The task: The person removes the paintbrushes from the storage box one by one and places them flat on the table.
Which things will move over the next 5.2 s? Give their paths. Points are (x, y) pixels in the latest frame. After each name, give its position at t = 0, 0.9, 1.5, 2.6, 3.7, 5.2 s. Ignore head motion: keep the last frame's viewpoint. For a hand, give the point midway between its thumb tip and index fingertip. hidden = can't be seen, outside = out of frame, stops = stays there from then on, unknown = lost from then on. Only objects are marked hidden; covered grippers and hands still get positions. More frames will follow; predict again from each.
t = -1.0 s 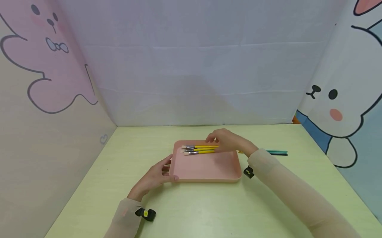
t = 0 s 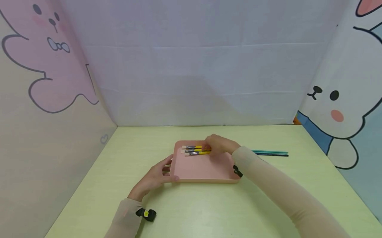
yellow flat paintbrush: (208, 153) (209, 155) (213, 147) (253, 145) (264, 152) (264, 155)
right hand: (206, 153) (207, 154) (215, 145) (254, 146) (263, 152) (261, 156)

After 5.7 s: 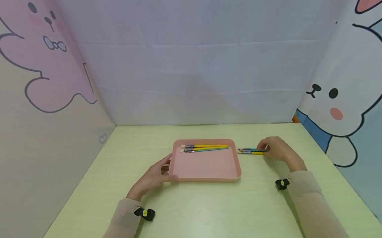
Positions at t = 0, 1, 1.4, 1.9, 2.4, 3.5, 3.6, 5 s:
right hand: (260, 152) (250, 146) (245, 146) (232, 146) (217, 145) (206, 152) stops

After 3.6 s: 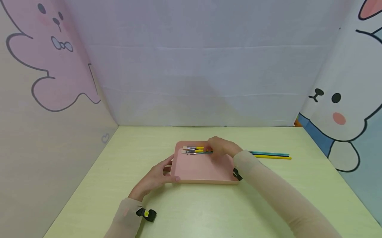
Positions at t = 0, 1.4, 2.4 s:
thin teal paintbrush: (209, 153) (210, 154) (240, 148)
right hand: (207, 154) (208, 153) (241, 149)

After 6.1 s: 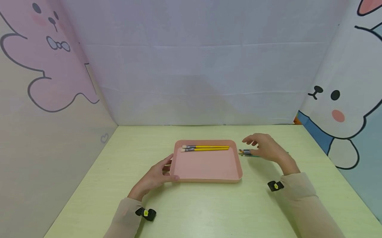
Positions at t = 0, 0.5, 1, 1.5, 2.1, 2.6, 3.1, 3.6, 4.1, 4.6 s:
yellow flat paintbrush: (205, 149) (205, 149) (205, 149) (205, 149) (205, 149) (205, 151) (204, 153) (205, 153) (208, 146) (229, 143)
right hand: (245, 147) (235, 147) (219, 144) (204, 148) (202, 149) (204, 152) (202, 153) (204, 151) (212, 145) (231, 143)

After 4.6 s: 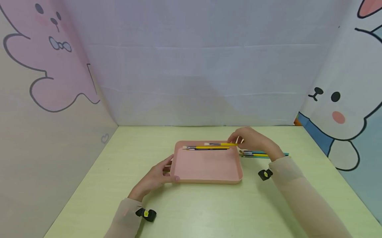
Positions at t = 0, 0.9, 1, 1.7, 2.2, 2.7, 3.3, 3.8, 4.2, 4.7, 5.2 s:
yellow flat paintbrush: (229, 144) (257, 152) (259, 153) (267, 155) (268, 158) stops
right hand: (232, 144) (258, 153) (260, 154) (267, 155) (267, 158) (266, 159) (266, 156) (263, 152) (254, 150) (240, 146) (226, 142)

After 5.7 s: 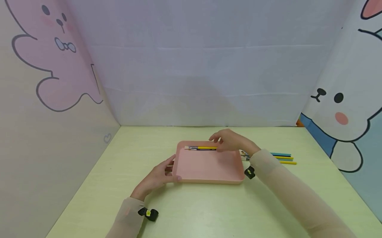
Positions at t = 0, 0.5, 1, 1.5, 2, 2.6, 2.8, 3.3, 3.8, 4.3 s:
thin black paintbrush: (209, 150) (209, 150) (209, 150) (209, 150) (210, 154) (210, 156) (210, 156) (213, 152) (222, 148) (243, 146)
right hand: (212, 145) (206, 149) (206, 151) (208, 155) (207, 155) (208, 155) (208, 155) (211, 153) (225, 147) (242, 148)

